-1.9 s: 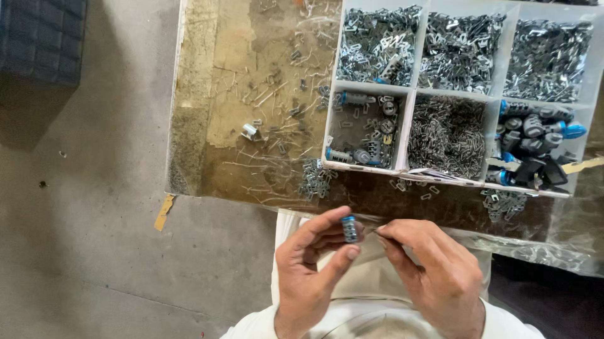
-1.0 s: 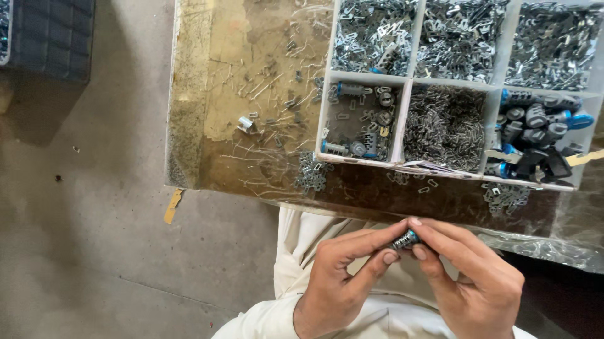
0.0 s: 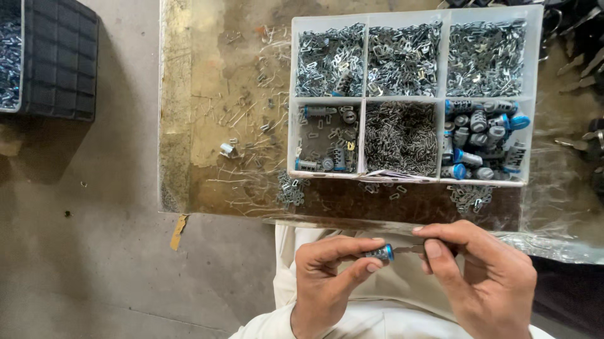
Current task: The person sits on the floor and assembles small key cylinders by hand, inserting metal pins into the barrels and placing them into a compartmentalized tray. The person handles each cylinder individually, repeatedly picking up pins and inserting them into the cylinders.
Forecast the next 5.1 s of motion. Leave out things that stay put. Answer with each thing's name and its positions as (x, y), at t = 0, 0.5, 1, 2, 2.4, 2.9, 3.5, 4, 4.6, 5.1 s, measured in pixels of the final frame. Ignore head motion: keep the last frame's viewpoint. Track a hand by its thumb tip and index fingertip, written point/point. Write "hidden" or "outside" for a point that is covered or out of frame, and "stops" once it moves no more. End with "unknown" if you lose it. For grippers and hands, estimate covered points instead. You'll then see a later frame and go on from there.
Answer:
grey lock cylinder with blue cap: (379, 253) (382, 326) hidden hidden hidden hidden hidden hidden hidden hidden
black-headed keys on a ring: (429, 250) (397, 305) hidden hidden hidden hidden hidden hidden hidden hidden
grey lock cylinder with blue cap: (327, 164) (327, 164) (347, 183) (389, 227) (405, 190) (427, 137) (426, 144) stops
left hand: (378, 264)/(378, 243) (336, 215)/(324, 185) (330, 172)/(327, 166) (391, 236)/(378, 200) (423, 139)/(445, 90) (413, 149)/(432, 103) (407, 156)/(428, 110) stops
right hand: (436, 246)/(430, 233) (379, 311)/(373, 295) (407, 249)/(403, 215) (399, 229)/(403, 207) (426, 160)/(436, 134) (438, 150)/(445, 129) (437, 147)/(445, 136) (435, 157)/(441, 138) (433, 157)/(439, 139) (432, 159)/(441, 147)

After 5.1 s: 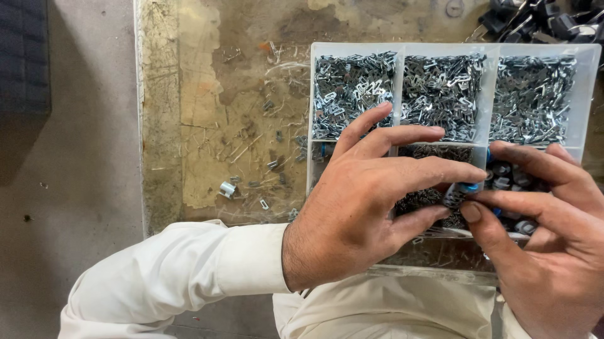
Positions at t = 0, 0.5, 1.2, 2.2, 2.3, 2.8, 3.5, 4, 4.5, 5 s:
grey lock cylinder with blue cap: (459, 193) (452, 184) (427, 105) (381, 34) (372, 39) (370, 31) (459, 187) (455, 199) (456, 199) (455, 194)
left hand: (445, 222)/(480, 176) (442, 210)/(472, 164) (426, 147)/(415, 95) (384, 85)/(357, 28) (374, 88)/(345, 32) (378, 81)/(347, 25) (447, 219)/(477, 165) (443, 227)/(469, 179) (441, 230)/(469, 181) (443, 221)/(477, 175)
right hand: (466, 211)/(479, 199) (452, 212)/(461, 186) (467, 199)/(478, 180) (411, 72)/(367, 92) (383, 167)/(366, 137) (401, 200)/(400, 165) (462, 199)/(474, 186) (472, 208)/(478, 201) (468, 208)/(482, 207) (469, 210)/(484, 212)

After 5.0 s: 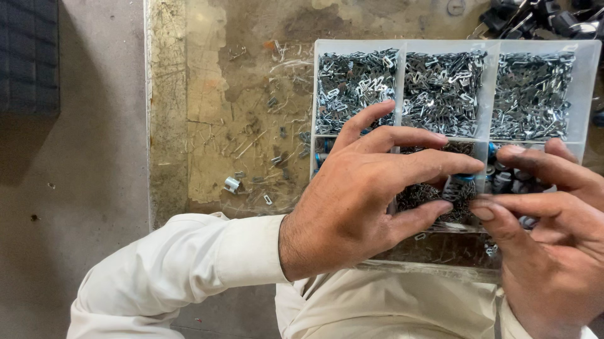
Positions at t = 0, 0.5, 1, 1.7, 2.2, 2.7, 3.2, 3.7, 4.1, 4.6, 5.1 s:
grey lock cylinder with blue cap: (458, 186) (459, 188) (453, 173) (455, 182) (454, 179) (459, 185) outside outside outside outside (420, 336)
left hand: (446, 214)/(480, 167) (438, 199)/(467, 163) (443, 199)/(477, 149) (442, 210)/(473, 162) (441, 205)/(473, 157) (446, 209)/(483, 163) outside/(429, 322) outside/(436, 333) outside/(437, 337) outside/(430, 328) outside/(421, 317)
right hand: (472, 204)/(487, 206) (457, 199)/(473, 182) (452, 208)/(464, 185) (466, 202)/(477, 188) (469, 198)/(478, 195) (461, 199)/(477, 190) outside outside outside outside outside

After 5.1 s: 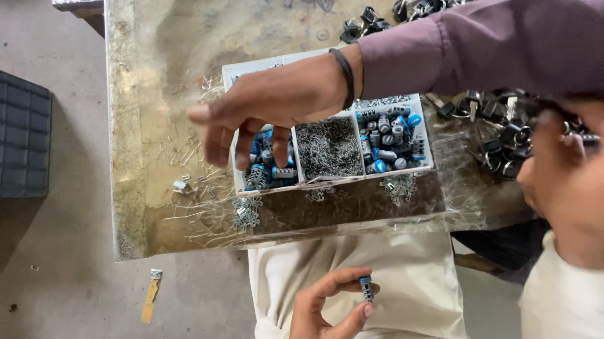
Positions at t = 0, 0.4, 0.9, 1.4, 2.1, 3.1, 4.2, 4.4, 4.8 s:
grey lock cylinder with blue cap: (366, 288) (368, 281) (359, 271) (356, 263) (356, 260) (351, 256) stops
black-headed keys on a ring: (469, 136) (458, 148) (397, 156) (407, 168) stops
left hand: (367, 307)/(365, 274) (369, 299)/(367, 265) (361, 290)/(359, 257) (361, 285)/(354, 250) (360, 278)/(354, 246) (358, 276)/(349, 241) (354, 274)/(347, 237) stops
right hand: (541, 130)/(542, 125) (464, 143)/(452, 132) (396, 162)/(398, 147) (407, 227)/(406, 209) (384, 227)/(379, 209) (371, 254)/(375, 242) (377, 233)/(375, 220) (371, 245)/(370, 234) (362, 259)/(364, 244)

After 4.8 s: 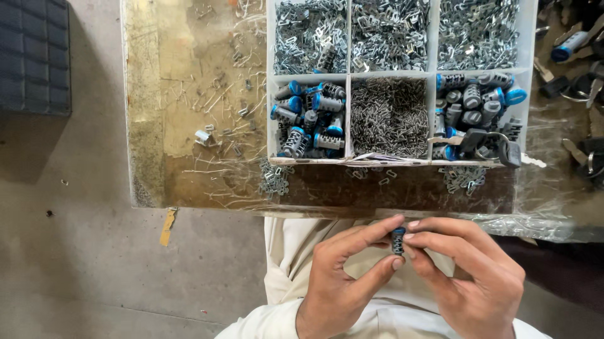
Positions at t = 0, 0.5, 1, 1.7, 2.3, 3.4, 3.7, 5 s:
grey lock cylinder with blue cap: (398, 241) (393, 240) (375, 235) (393, 240) (399, 239) (388, 240) (345, 230) (321, 225)
left hand: (400, 263)/(398, 218) (395, 263)/(391, 216) (384, 259)/(376, 212) (394, 264)/(392, 219) (400, 262)/(397, 218) (387, 262)/(387, 217) (348, 252)/(343, 210) (323, 247)/(317, 204)
right hand: (409, 248)/(415, 233) (409, 245)/(408, 226) (411, 239)/(412, 224) (403, 249)/(407, 234) (461, 218)/(466, 203) (400, 244)/(403, 232) (379, 227)/(370, 210) (347, 237)/(345, 218)

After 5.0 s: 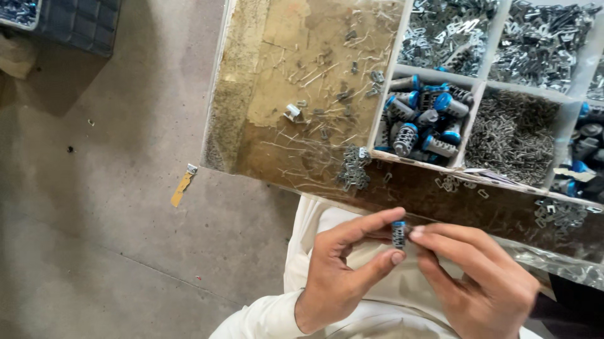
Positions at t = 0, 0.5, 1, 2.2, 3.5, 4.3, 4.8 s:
grey lock cylinder with blue cap: (399, 234) (406, 240) (368, 227) (431, 251) (461, 278) hidden hidden
black-headed keys on a ring: outside outside outside outside (472, 278) hidden hidden
grey lock cylinder with blue cap: (440, 147) (440, 147) (440, 147) (440, 147) (440, 147) (440, 147) (425, 238)
left hand: (399, 259)/(397, 212) (407, 263)/(407, 216) (373, 248)/(366, 205) (425, 267)/(434, 229) (446, 273)/(456, 260) (410, 265)/(411, 238) (424, 270)/(408, 221)
right hand: (421, 252)/(426, 233) (420, 260)/(420, 240) (393, 228)/(392, 205) (442, 260)/(449, 238) (499, 294)/(502, 280) (493, 202)/(506, 166) (433, 252)/(441, 229)

